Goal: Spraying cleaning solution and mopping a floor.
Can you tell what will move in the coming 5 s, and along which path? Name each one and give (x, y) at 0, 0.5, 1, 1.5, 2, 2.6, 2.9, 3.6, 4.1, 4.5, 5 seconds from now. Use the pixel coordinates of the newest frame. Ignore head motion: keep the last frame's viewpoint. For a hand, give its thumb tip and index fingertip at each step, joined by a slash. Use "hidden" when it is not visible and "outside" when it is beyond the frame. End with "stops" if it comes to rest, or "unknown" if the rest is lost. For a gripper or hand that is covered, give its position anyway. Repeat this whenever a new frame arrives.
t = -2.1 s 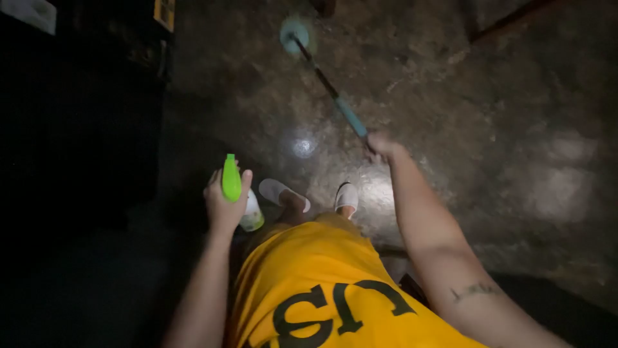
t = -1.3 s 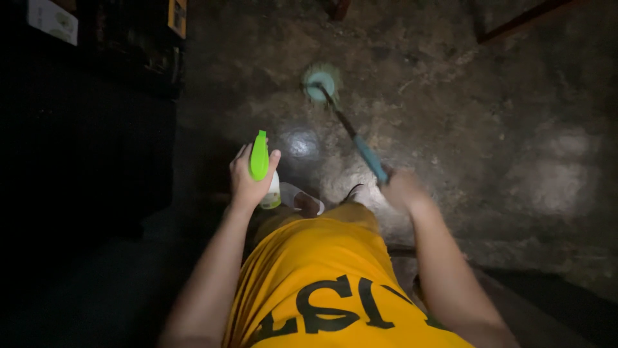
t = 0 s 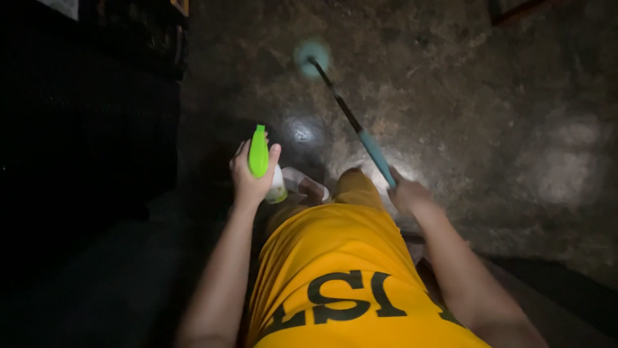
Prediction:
white spray bottle with green trigger: (267, 168) (267, 152) (281, 130) (281, 118) (248, 137) (186, 180) (180, 186) (172, 193) (178, 179) (195, 164) (228, 135)
teal spin mop with round head: (348, 114) (358, 88) (353, 36) (350, 48) (331, 63) (298, 115) (287, 100) (270, 100) (296, 139) (296, 49) (319, 82)
left hand: (278, 147)/(265, 135) (276, 131)/(263, 119) (288, 109)/(274, 98) (285, 97)/(269, 88) (257, 116)/(241, 102) (194, 160)/(181, 147) (190, 165)/(177, 152) (182, 173)/(169, 158) (188, 159)/(175, 145) (207, 143)/(192, 132) (234, 111)/(216, 102)
right hand: (389, 190)/(392, 166) (388, 140)/(390, 121) (380, 102)/(381, 86) (384, 115)/(380, 98) (364, 133)/(364, 111) (328, 188)/(328, 158) (316, 176)/(315, 149) (312, 161)/(312, 143) (320, 206)/(329, 181) (320, 122)/(324, 111) (377, 141)/(373, 111)

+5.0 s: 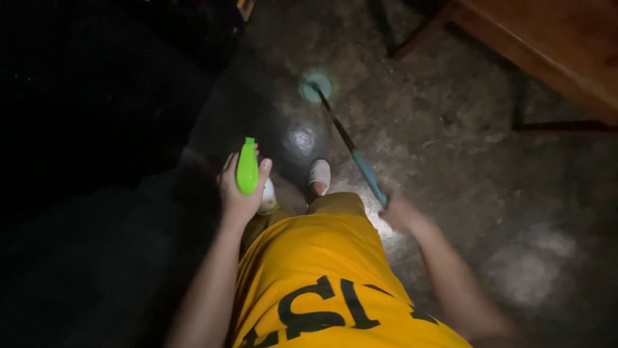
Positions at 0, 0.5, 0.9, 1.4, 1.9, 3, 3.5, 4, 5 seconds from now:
white spray bottle with green trigger: (256, 180) (268, 186) (254, 195) (256, 200) (263, 215) (254, 299) (259, 293) (291, 295) (290, 265)
teal spin mop with round head: (348, 141) (339, 112) (322, 89) (325, 122) (304, 108) (282, 126) (281, 129) (377, 187) (386, 168)
left hand: (269, 162)/(255, 147) (279, 166)/(265, 153) (261, 176)/(245, 164) (263, 179)/(248, 171) (270, 196)/(255, 188) (255, 281)/(239, 272) (261, 275)/(243, 266) (297, 277)/(280, 266) (264, 248)/(266, 253)
right hand: (380, 214)/(386, 184) (377, 182)/(376, 168) (363, 142)/(356, 125) (373, 182)/(372, 168) (358, 164)/(353, 149) (338, 173)/(340, 166) (358, 170)/(352, 157) (443, 243)/(441, 229) (458, 220)/(446, 205)

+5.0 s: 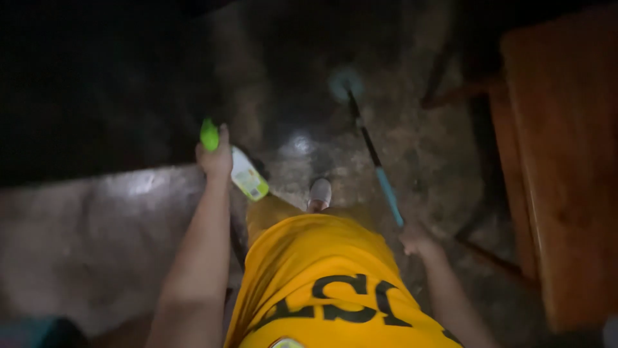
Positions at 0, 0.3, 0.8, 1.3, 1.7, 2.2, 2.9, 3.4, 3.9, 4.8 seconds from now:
white spray bottle with green trigger: (235, 162) (247, 129) (218, 109) (241, 90) (269, 89) (241, 120) (277, 138) (274, 155) (269, 190) (330, 172)
teal spin mop with round head: (372, 151) (370, 131) (357, 98) (345, 91) (345, 90) (359, 79) (375, 72) (375, 85) (375, 102) (403, 130)
left hand: (224, 127)/(220, 137) (241, 91)/(232, 106) (205, 72)/(198, 88) (239, 53)/(235, 64) (274, 56)/(270, 63) (229, 89)/(224, 101) (269, 118)/(263, 123) (262, 136)/(257, 140) (255, 167)/(251, 171) (330, 139)/(322, 146)
right hand: (399, 230)/(397, 214) (396, 201)/(395, 176) (382, 151)/(378, 130) (360, 143)/(364, 126) (360, 144)/(365, 129) (383, 122)/(384, 107) (410, 113)/(407, 95) (408, 129)/(406, 109) (409, 151)/(407, 130) (453, 183)/(454, 168)

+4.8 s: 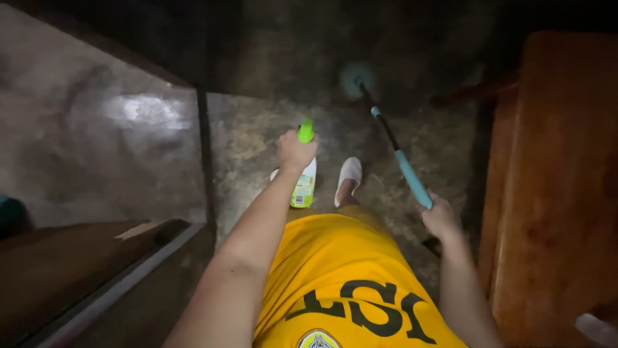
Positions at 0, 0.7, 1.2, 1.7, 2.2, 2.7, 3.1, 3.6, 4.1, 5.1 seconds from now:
white spray bottle with green trigger: (305, 166) (341, 138) (313, 131) (291, 55) (256, 100) (251, 123) (223, 148) (248, 122) (250, 129) (268, 84)
teal spin mop with round head: (390, 138) (419, 134) (421, 130) (403, 133) (379, 161) (334, 89) (325, 127) (324, 106) (348, 110) (382, 80)
left hand: (314, 133)/(304, 136) (346, 105)/(333, 110) (309, 98)/(295, 100) (289, 17)/(276, 13) (260, 84)/(253, 98) (253, 111)/(249, 116) (222, 137)/(220, 140) (252, 113)/(247, 116) (256, 121)/(249, 118) (277, 78)/(269, 81)
right hand: (420, 206)/(426, 191) (460, 198)/(460, 180) (460, 189)/(460, 171) (436, 202)/(434, 186) (423, 233)/(413, 203) (363, 156)/(361, 133) (360, 188)/(352, 166) (362, 174)/(357, 155) (374, 171)/(364, 159) (404, 134)/(402, 122)

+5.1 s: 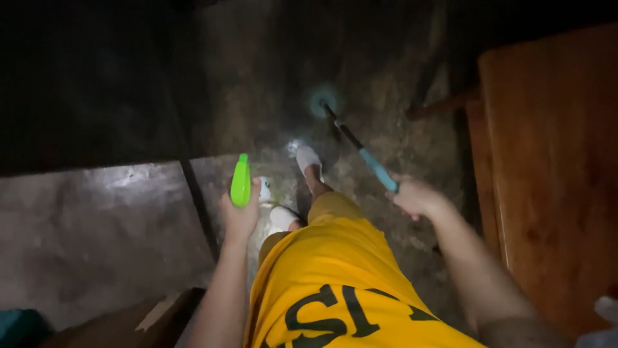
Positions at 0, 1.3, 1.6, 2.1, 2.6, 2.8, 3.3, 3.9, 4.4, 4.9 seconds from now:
white spray bottle with green trigger: (251, 186) (243, 149) (246, 143) (237, 161) (217, 159) (203, 167) (197, 179) (208, 177) (200, 190) (178, 215)
teal spin mop with round head: (356, 144) (310, 46) (311, 64) (289, 60) (297, 98) (297, 113) (289, 56) (309, 89) (287, 86) (241, 55)
left hand: (258, 180)/(250, 180) (244, 139)/(226, 130) (247, 134)/(230, 125) (235, 154)/(215, 143) (220, 150)/(203, 136) (205, 160)/(190, 146) (198, 171)/(183, 157) (207, 171)/(192, 158) (197, 184)/(180, 173) (171, 209)/(154, 198)
right hand: (390, 194)/(384, 177) (360, 107)/(357, 102) (353, 129)/(351, 123) (333, 105)/(336, 114) (337, 168)/(331, 150) (325, 167)/(331, 157) (320, 107)/(324, 105) (344, 141)/(350, 136) (318, 150)/(318, 122) (294, 115)/(287, 111)

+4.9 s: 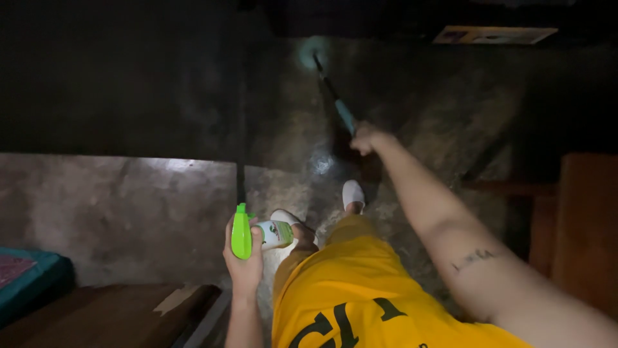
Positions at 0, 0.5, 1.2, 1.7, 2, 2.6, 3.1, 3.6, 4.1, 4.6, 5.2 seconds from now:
white spray bottle with green trigger: (259, 233) (230, 221) (216, 234) (214, 224) (218, 218) (220, 204) (228, 203) (232, 204) (232, 206) (232, 206) (226, 210)
teal spin mop with round head: (334, 94) (328, 172) (298, 112) (289, 124) (280, 92) (270, 84) (287, 103) (271, 60) (277, 70) (291, 97) (282, 123)
left hand: (256, 227)/(241, 211) (233, 215)/(220, 194) (220, 228)/(209, 208) (216, 219)/(203, 200) (221, 212)/(207, 195) (218, 199)/(201, 186) (226, 196)/(211, 186) (231, 197)/(216, 187) (230, 199)/(212, 190) stops
right hand: (365, 159)/(359, 153) (353, 242)/(359, 205) (320, 163)/(320, 148) (311, 170)/(311, 155) (305, 142)/(310, 140) (296, 130)/(299, 127) (319, 156)/(321, 134) (302, 108)/(306, 110) (308, 117)/(312, 123) (328, 142)/(328, 127) (312, 182)/(309, 152)

